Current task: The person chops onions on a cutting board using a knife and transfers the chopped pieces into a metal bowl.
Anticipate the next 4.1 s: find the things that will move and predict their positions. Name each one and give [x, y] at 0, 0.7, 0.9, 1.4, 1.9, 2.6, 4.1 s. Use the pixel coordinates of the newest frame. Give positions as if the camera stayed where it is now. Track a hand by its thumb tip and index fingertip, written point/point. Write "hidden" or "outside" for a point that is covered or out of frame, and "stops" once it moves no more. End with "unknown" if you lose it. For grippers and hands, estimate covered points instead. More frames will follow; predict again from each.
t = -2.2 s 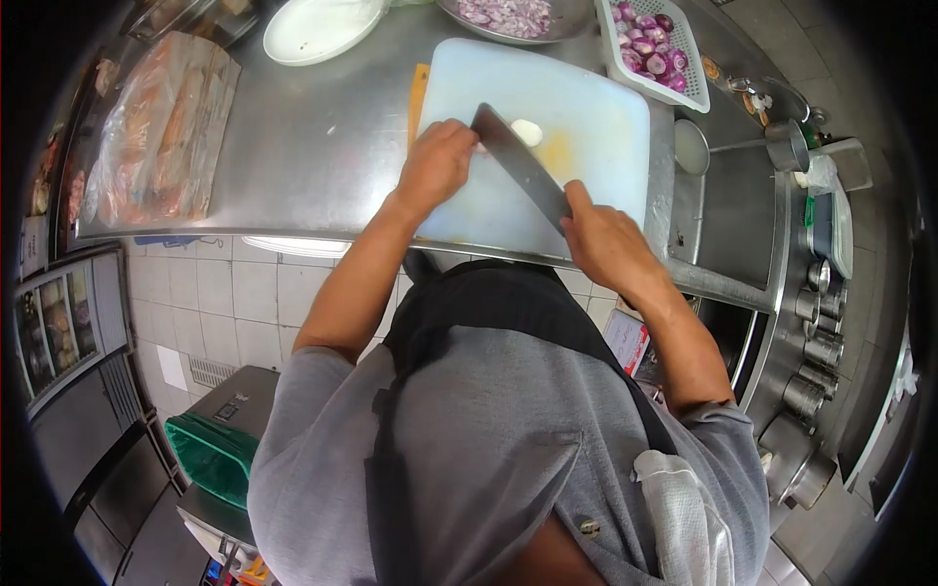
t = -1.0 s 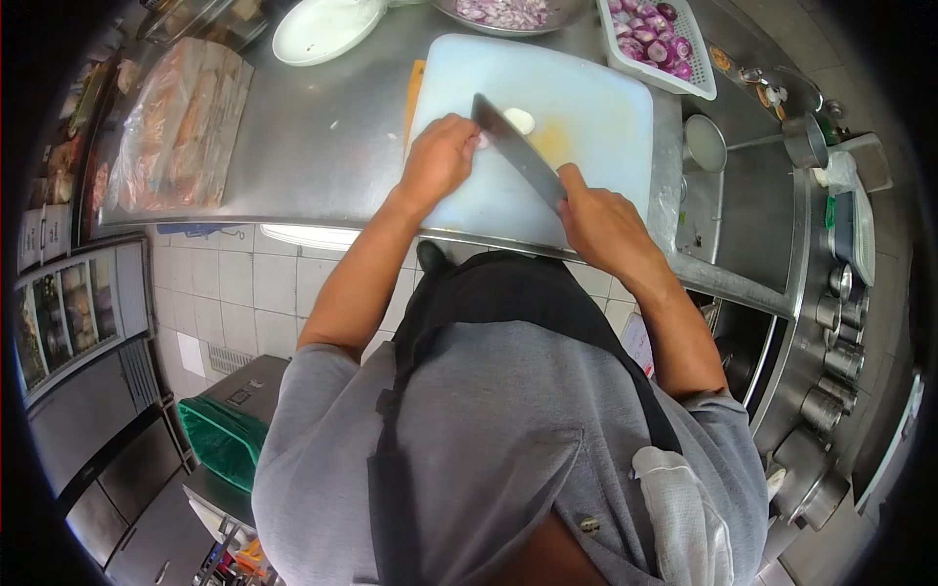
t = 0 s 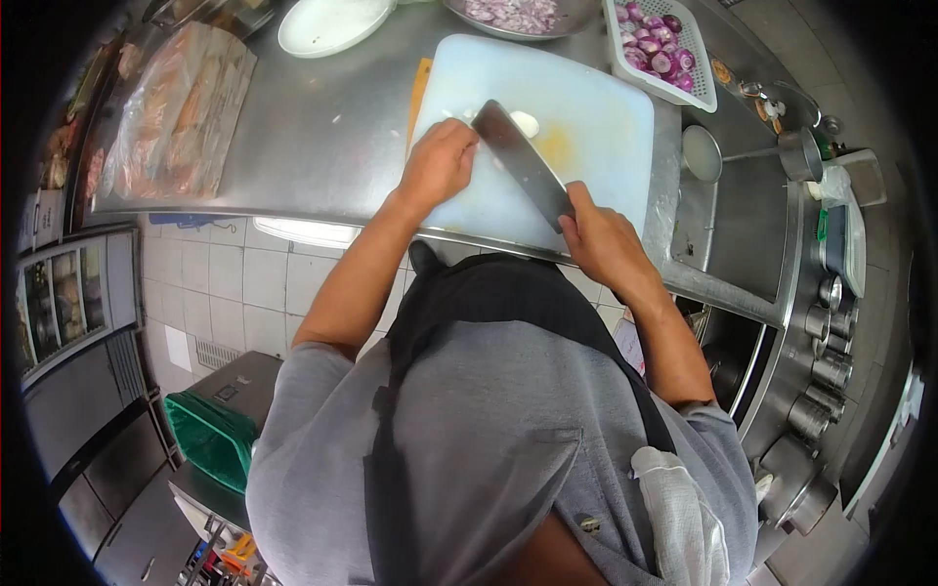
steel cleaver knife: [525, 164] [515, 165] [510, 162] [530, 166] [482, 194] [551, 130] [529, 152]
pale onion half: [525, 125] [525, 125] [525, 125] [525, 125] [532, 125] [483, 95] [481, 142]
pile of chopped pale onion: hidden [516, 145] [516, 145] [516, 145] [516, 145] [530, 144] [546, 132]
left hand: [472, 147]/[475, 139] [473, 148]/[472, 142] [466, 145]/[468, 141] [469, 138]/[469, 131] [525, 125]/[542, 107] [495, 103]/[495, 83] [470, 138]/[473, 133]
right hand: [569, 220]/[577, 205] [568, 218]/[566, 205] [565, 217]/[563, 203] [565, 216]/[573, 202] [531, 243]/[524, 217] [580, 178]/[580, 163] [590, 204]/[586, 190]

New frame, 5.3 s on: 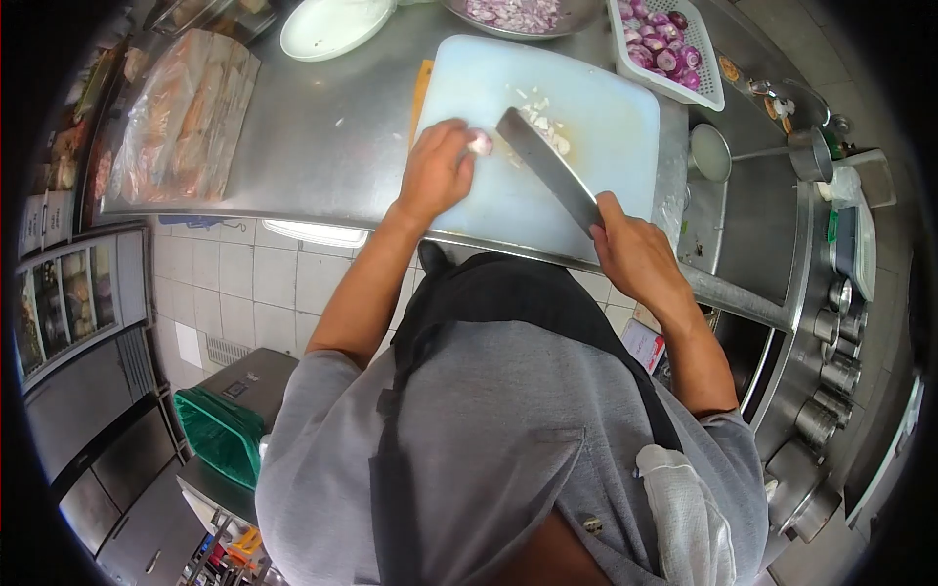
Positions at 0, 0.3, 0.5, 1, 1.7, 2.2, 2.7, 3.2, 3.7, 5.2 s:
steel cleaver knife: [553, 170] [554, 169] [525, 161] [519, 168] [514, 171] [547, 170] [520, 170] [513, 175] [562, 171] [640, 232]
pile of chopped pale onion: [548, 129] [548, 129] [548, 129] [548, 129] [548, 129] [548, 129] [548, 129] [548, 129] [530, 131] [551, 157]
left hand: [472, 150]/[472, 140] [483, 151]/[488, 141] [483, 148]/[486, 141] [481, 150]/[482, 144] [471, 156]/[476, 150] [475, 155]/[481, 140] [481, 157]/[479, 149] [478, 164]/[479, 158] [473, 140]/[457, 99] [558, 172]/[585, 114]
right hand: [601, 229]/[606, 215] [605, 219]/[604, 206] [576, 216]/[572, 201] [568, 222]/[565, 207] [559, 225]/[566, 210] [588, 225]/[597, 213] [575, 227]/[573, 215] [558, 229]/[565, 217] [632, 222]/[614, 198] [627, 265]/[627, 271]

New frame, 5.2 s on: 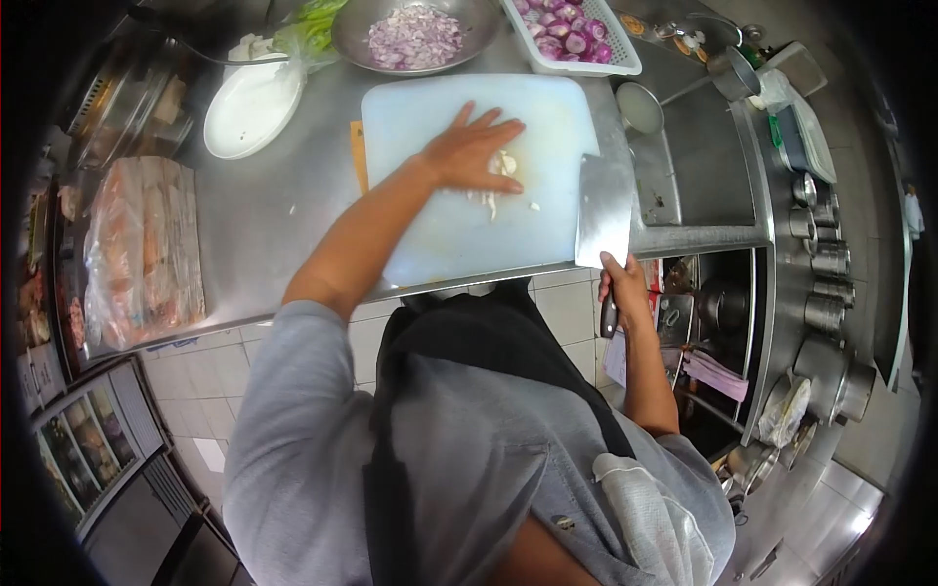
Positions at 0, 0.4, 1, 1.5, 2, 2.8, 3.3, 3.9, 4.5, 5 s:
steel cleaver knife: [604, 217] [513, 175] [527, 216] [452, 194] [579, 136] [580, 178] [593, 173] [473, 182] [464, 177] [510, 172]
pile of chopped pale onion: [498, 173] [490, 180] [507, 188] [433, 145] [408, 41] stops
peeled red onion: hidden hidden hidden hidden hidden [571, 33] [450, 158] [429, 178] [430, 177] [438, 178]
left hand: [513, 191]/[519, 126] [487, 229]/[481, 150] [509, 223]/[501, 161] [453, 142]/[412, 117] outside [594, 58]/[578, 31] [456, 170]/[465, 135] [425, 184]/[420, 171] [419, 180]/[415, 169] [448, 177]/[436, 156]
right hand: [602, 252]/[604, 256] [546, 231]/[554, 220] [522, 259]/[527, 261] [452, 221]/[452, 217] [604, 197]/[610, 181] [620, 229]/[620, 223] [614, 226]/[619, 219] [534, 223]/[541, 211] [527, 207]/[514, 196] [568, 196]/[552, 181]

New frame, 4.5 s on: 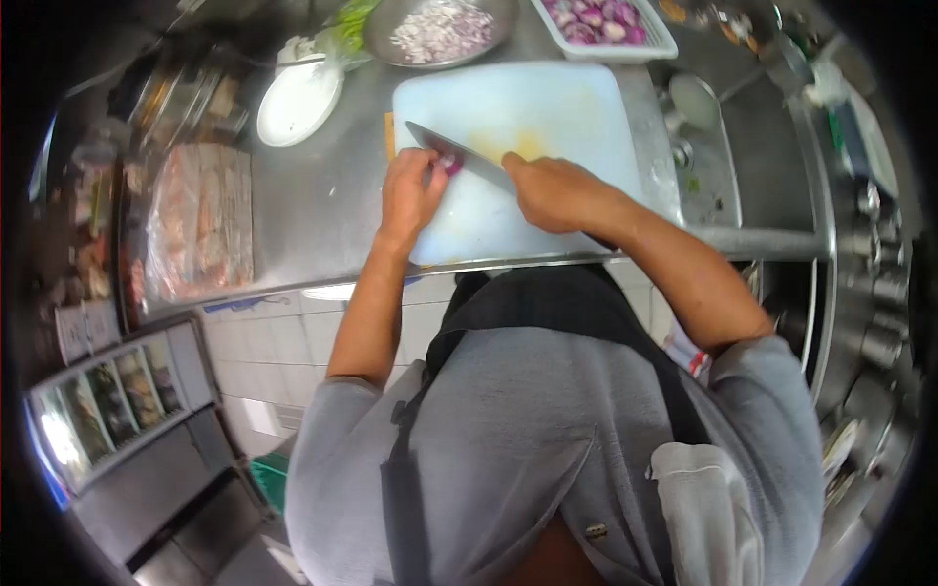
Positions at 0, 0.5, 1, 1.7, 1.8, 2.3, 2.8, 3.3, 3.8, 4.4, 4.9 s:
steel cleaver knife: [467, 160] [521, 156] [486, 159] [482, 171] [474, 167] [473, 172] [517, 168] [514, 162] [495, 170] [491, 176] [516, 165]
peeled red onion: [447, 163] [456, 163] [454, 163] [450, 166] [449, 166] [449, 169] [449, 163] [466, 160] [464, 166] [460, 173] [456, 166]
left hand: [436, 165]/[432, 155] [467, 163]/[454, 142] [449, 162]/[445, 157] [444, 164]/[441, 159] [443, 167]/[441, 160] [441, 171]/[439, 166] [447, 167]/[439, 157] [466, 167]/[461, 159] [461, 167]/[458, 161] [457, 174]/[452, 169] [453, 173]/[453, 158]
right hand: [531, 189]/[520, 179] [583, 180]/[569, 166] [555, 187]/[544, 174] [552, 198]/[543, 184] [547, 202]/[537, 186] [543, 204]/[534, 188] [576, 211]/[574, 198] [575, 197]/[569, 182] [553, 204]/[550, 188] [551, 204]/[548, 189] [565, 206]/[569, 189]

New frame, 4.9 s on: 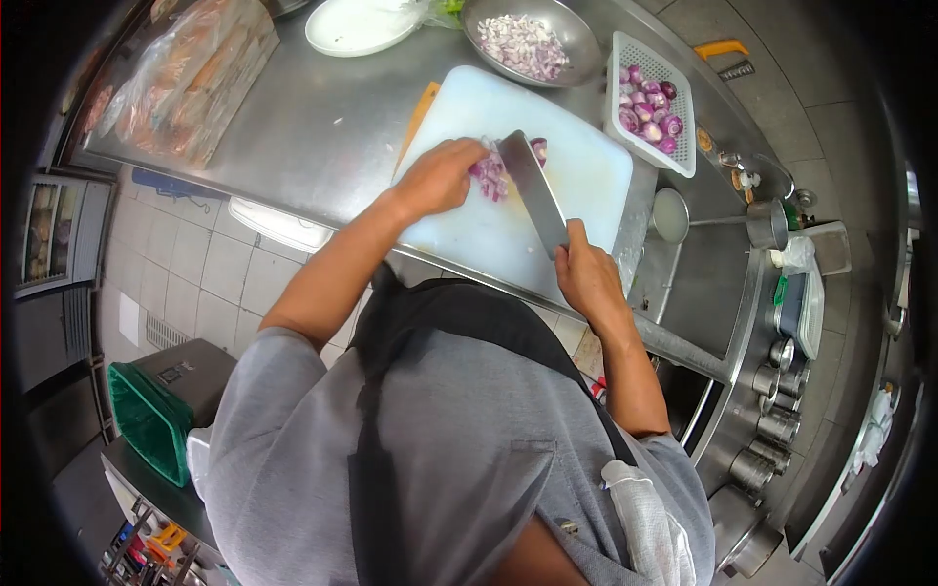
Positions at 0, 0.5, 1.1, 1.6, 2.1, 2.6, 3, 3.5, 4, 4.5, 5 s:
steel cleaver knife: [535, 195] [520, 199] [515, 198] [526, 203] [585, 226] [545, 239] [540, 256] [525, 183] [516, 189] [528, 177] [527, 196]
red onion half: [538, 149] [538, 149] [538, 149] [538, 149] [538, 149] [538, 149] [567, 129] [486, 114] [447, 177] [479, 174] [465, 171]
pile of chopped red onion: [494, 180] [494, 180] [494, 180] [494, 180] [515, 182] [525, 184] [534, 185] [502, 177] [521, 161] stops
left hand: [474, 170]/[485, 157] [480, 174]/[483, 168] [475, 179]/[478, 172] [473, 178]/[473, 171] [520, 167]/[510, 130] [547, 185]/[558, 136] [570, 148]/[570, 130] [501, 140]/[491, 109] [446, 188]/[447, 159] [481, 172]/[486, 163] [459, 167]/[462, 161]
right hand: [557, 250]/[568, 238] [546, 250]/[555, 234] [540, 255]/[550, 241] [557, 260]/[561, 241] [606, 282]/[610, 258] [590, 286]/[583, 270] [580, 312]/[577, 295] [549, 226]/[552, 213] [552, 248]/[557, 237] [554, 238]/[564, 226] [570, 247]/[571, 234]

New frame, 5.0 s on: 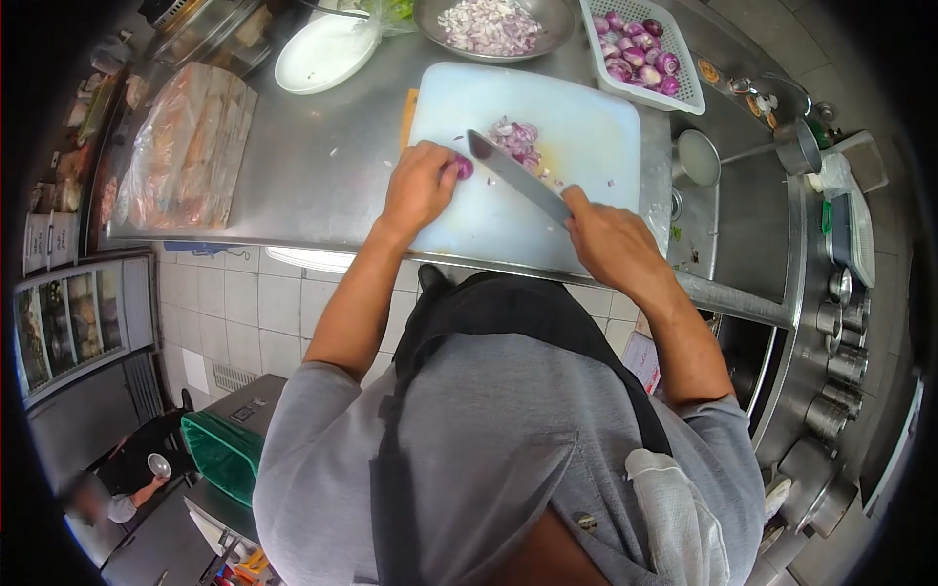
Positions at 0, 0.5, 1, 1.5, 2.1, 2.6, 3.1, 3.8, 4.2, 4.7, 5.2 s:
steel cleaver knife: [522, 179] [498, 176] [500, 178] [497, 180] [523, 190] [513, 172] [498, 174] [493, 175] [505, 188] [499, 190] [511, 192]
left hand: [453, 167]/[453, 160] [450, 168]/[451, 161] [450, 168]/[451, 162] [450, 169]/[448, 162] [450, 171]/[445, 158] [470, 171]/[467, 159] [467, 168]/[464, 159] [459, 174]/[456, 171] [460, 180]/[461, 181] [451, 186]/[454, 186] [455, 184]/[456, 172]
right hand: [580, 221]/[578, 207] [564, 220]/[560, 208] [561, 215]/[555, 199] [554, 223]/[554, 201] [577, 239]/[580, 221] [572, 217]/[569, 202] [544, 221]/[551, 207] [549, 224]/[551, 208] [547, 234]/[547, 208] [546, 234]/[549, 214] [563, 244]/[567, 231]

